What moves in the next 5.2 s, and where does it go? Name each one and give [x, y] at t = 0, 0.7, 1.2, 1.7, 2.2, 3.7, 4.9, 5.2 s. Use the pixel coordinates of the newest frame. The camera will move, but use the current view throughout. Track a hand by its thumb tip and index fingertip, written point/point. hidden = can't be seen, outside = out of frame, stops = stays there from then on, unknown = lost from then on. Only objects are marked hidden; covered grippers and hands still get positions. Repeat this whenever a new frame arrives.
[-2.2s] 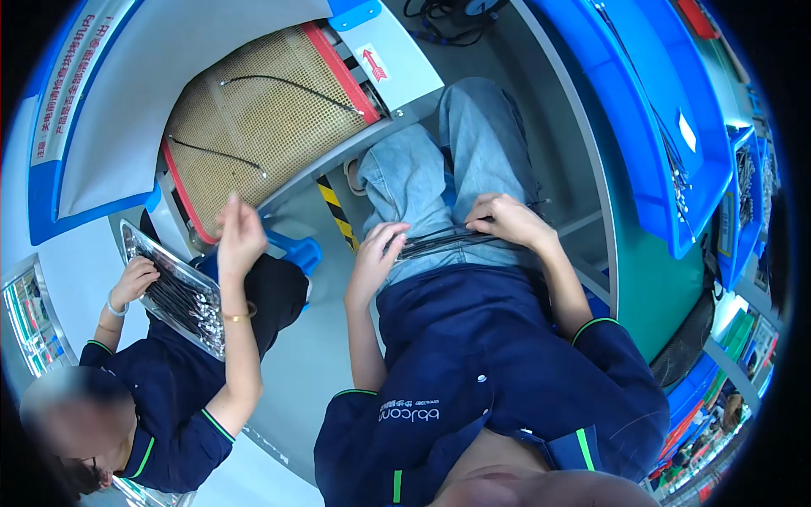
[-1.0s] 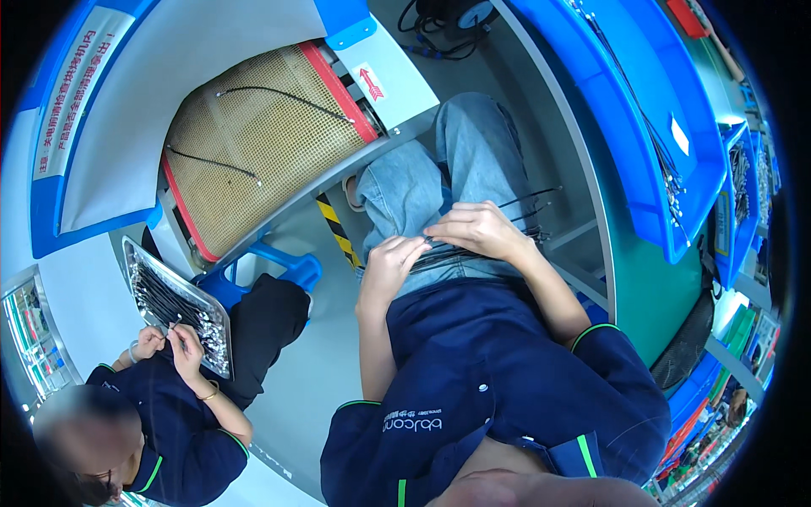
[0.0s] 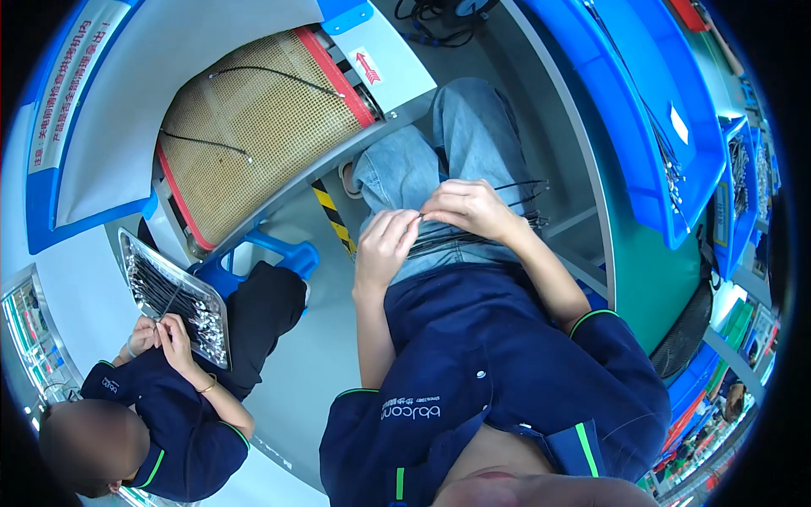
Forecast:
thin black cable with metal ends: [474, 195] [474, 191] [471, 191] [457, 189] [441, 189] [409, 202] [260, 91] [271, 77]
left hand: [415, 222]/[413, 214] [409, 221]/[407, 214] [402, 220]/[401, 214] [372, 225]/[369, 221] [355, 233]/[352, 229] [311, 248]/[308, 244] [228, 94]/[218, 79] [350, 179]/[348, 166]
right hand: [429, 220]/[429, 210] [433, 215]/[427, 207] [440, 210]/[430, 201] [440, 204]/[433, 191] [431, 203]/[430, 194] [481, 188]/[480, 181] [376, 142]/[381, 123] [455, 218]/[456, 208]

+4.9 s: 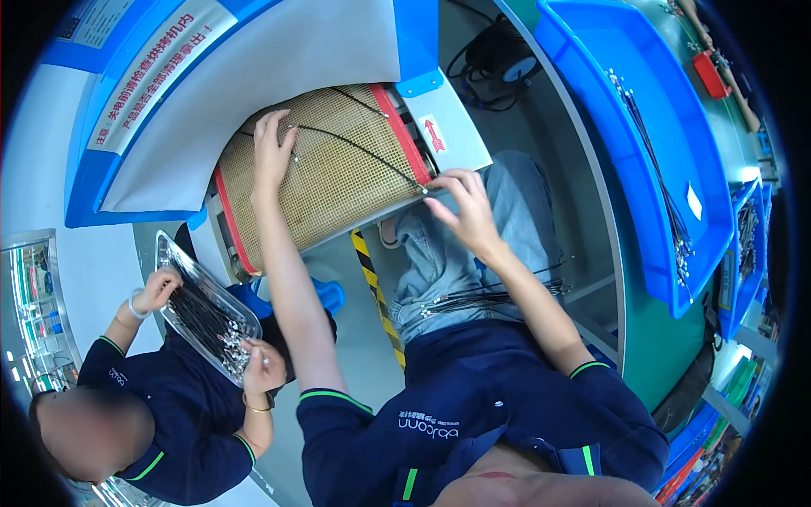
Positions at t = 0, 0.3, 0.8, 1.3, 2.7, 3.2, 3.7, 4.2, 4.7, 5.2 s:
thin black cable with metal ends: [355, 144] [382, 141] stops
thin black cable with metal ends: hidden hidden hidden [512, 275] [518, 270] [521, 263] [460, 263] [450, 261] [441, 267] [439, 268]
left hand: [297, 128]/[289, 111] [405, 234]/[405, 222] [443, 286]/[445, 278] [445, 292]/[445, 285] [456, 284]/[455, 277] [454, 283]/[457, 277] [396, 280]/[393, 277] [366, 284]/[363, 282] [356, 289]/[353, 287] [357, 289]/[354, 287]
right hand: [433, 204]/[440, 188] [490, 281]/[491, 271] [494, 294]/[497, 284] [494, 282]/[494, 273] [472, 284]/[470, 278] [475, 279]/[475, 272] [506, 257]/[508, 249] [512, 249]/[514, 242] [509, 250]/[511, 243] [508, 253]/[510, 248]

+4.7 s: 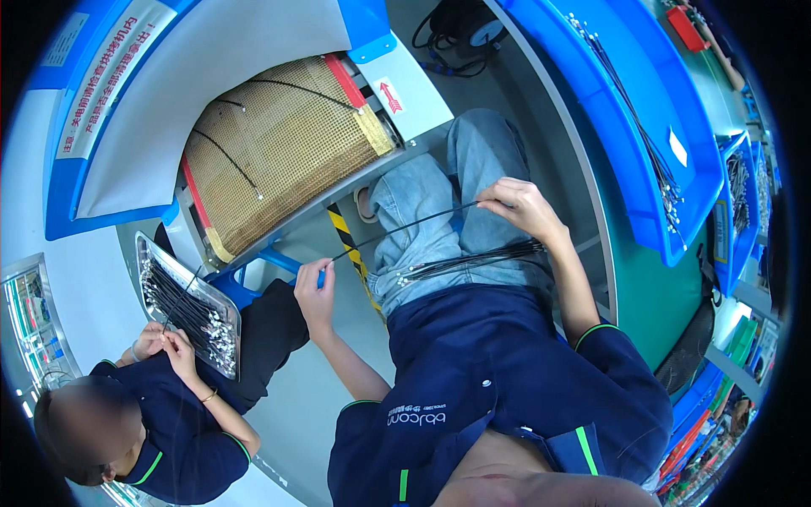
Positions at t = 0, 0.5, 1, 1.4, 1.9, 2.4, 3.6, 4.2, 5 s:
thin black cable with metal ends: [403, 227] [401, 229] [391, 228] [388, 213] [315, 133] [297, 104] stops
left hand: [330, 265]/[327, 263] [331, 264]/[327, 262] [318, 263]/[316, 259] [299, 245]/[296, 241] [252, 137]/[250, 134] [222, 157]/[235, 145] outside/[366, 482] outside/[358, 501] [420, 270]/[422, 263]
right hand: [481, 208]/[482, 200] [481, 211]/[482, 205] [472, 214]/[475, 208] [464, 209]/[467, 201] [389, 158]/[393, 152] [408, 169]/[411, 152] [480, 260]/[478, 252] [478, 257]/[477, 249] [496, 234]/[495, 229]

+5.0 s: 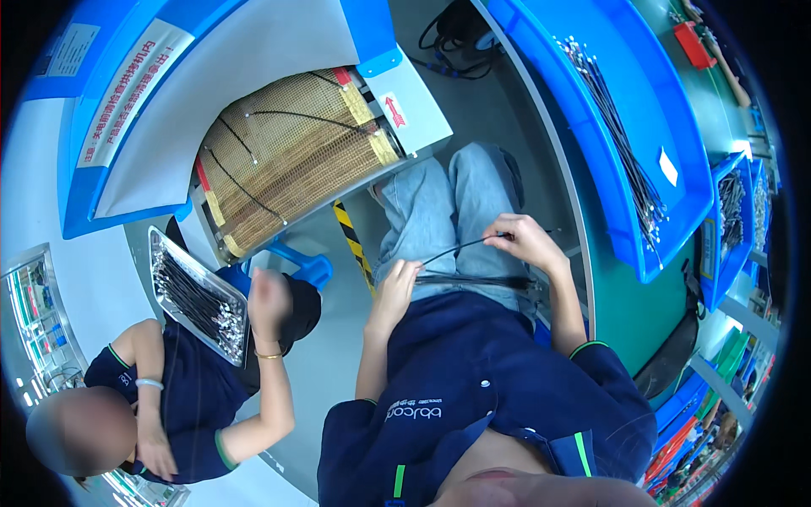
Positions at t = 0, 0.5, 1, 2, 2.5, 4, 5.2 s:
thin black cable with metal ends: [474, 242] [476, 245] [479, 232] [463, 220] [420, 202] [393, 220] [352, 192]
left hand: [417, 270]/[419, 263] [422, 265]/[424, 258] [423, 256]/[419, 253] [407, 244]/[407, 238] [338, 246]/[336, 243] [313, 254]/[310, 251] [282, 200]/[279, 197]
right hand: [487, 241]/[487, 236] [453, 252]/[447, 245] [436, 255]/[432, 249] [433, 237]/[433, 230] [485, 200]/[483, 189] [473, 209]/[472, 201] [441, 200]/[445, 194]

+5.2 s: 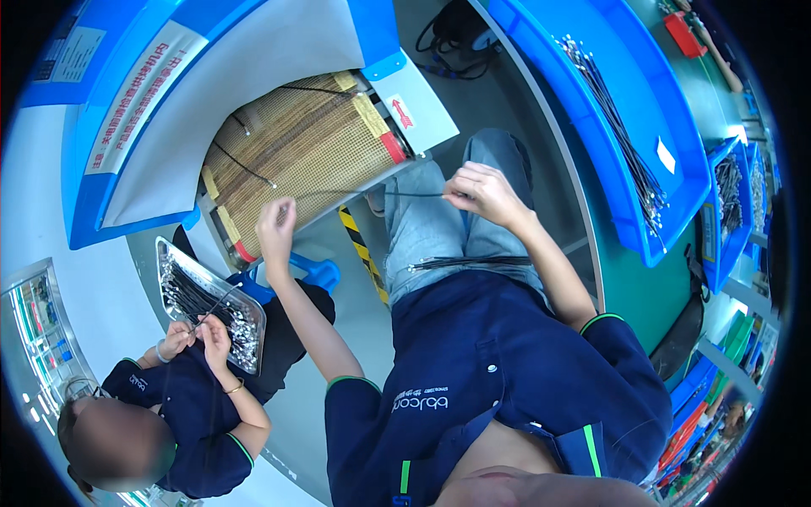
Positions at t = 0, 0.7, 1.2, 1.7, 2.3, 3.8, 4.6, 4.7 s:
thin black cable with metal ends: [367, 193] [316, 144] [324, 131] stops
thin black cable with metal ends: hidden hidden hidden hidden hidden [482, 228] [477, 225] [457, 220]
bundle of black cables: [469, 261] [469, 261] [462, 262] [466, 245] stops
left hand: [291, 205]/[288, 202] [266, 148]/[257, 136] [411, 255]/[413, 249] [426, 254]/[425, 243] [425, 253]/[423, 240] [434, 242]/[431, 235] [421, 241]/[420, 237] [401, 241]/[400, 237]
right hand: [449, 198]/[453, 192] [398, 174]/[401, 159] [472, 269]/[466, 258] [471, 253]/[468, 241] [475, 242]/[474, 236] [447, 241]/[444, 235] [452, 235]/[451, 227] [467, 224]/[465, 217]

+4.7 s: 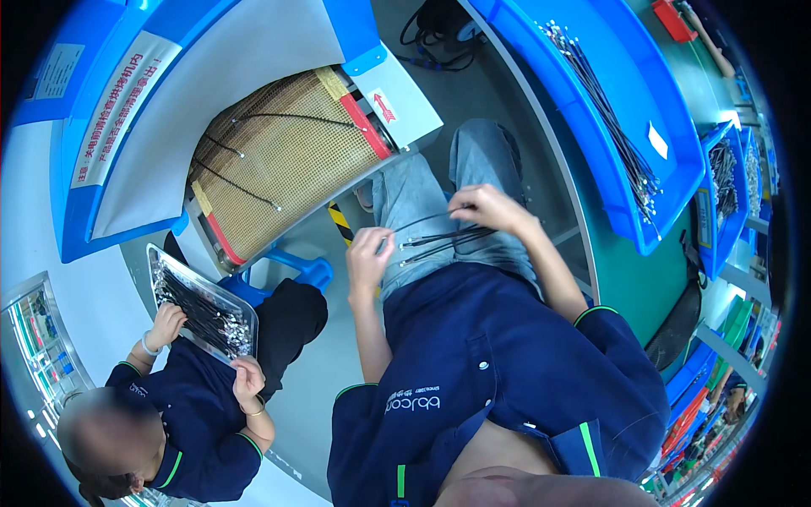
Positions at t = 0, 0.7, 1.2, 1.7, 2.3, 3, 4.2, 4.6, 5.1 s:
thin black cable with metal ends: [446, 213] [411, 210] [401, 216] [390, 205] [311, 145] [314, 133] stops
left hand: [390, 237]/[388, 233] [342, 247]/[339, 244] [331, 249]/[328, 246] [315, 228]/[313, 223] [259, 149]/[256, 144] [352, 234]/[350, 222] [419, 245]/[419, 239] stops
right hand: [456, 217]/[454, 210] [477, 191]/[477, 183] [474, 201]/[477, 195] [466, 199]/[469, 194] [386, 161]/[389, 154] [467, 242]/[461, 226] [437, 238]/[434, 233] stops

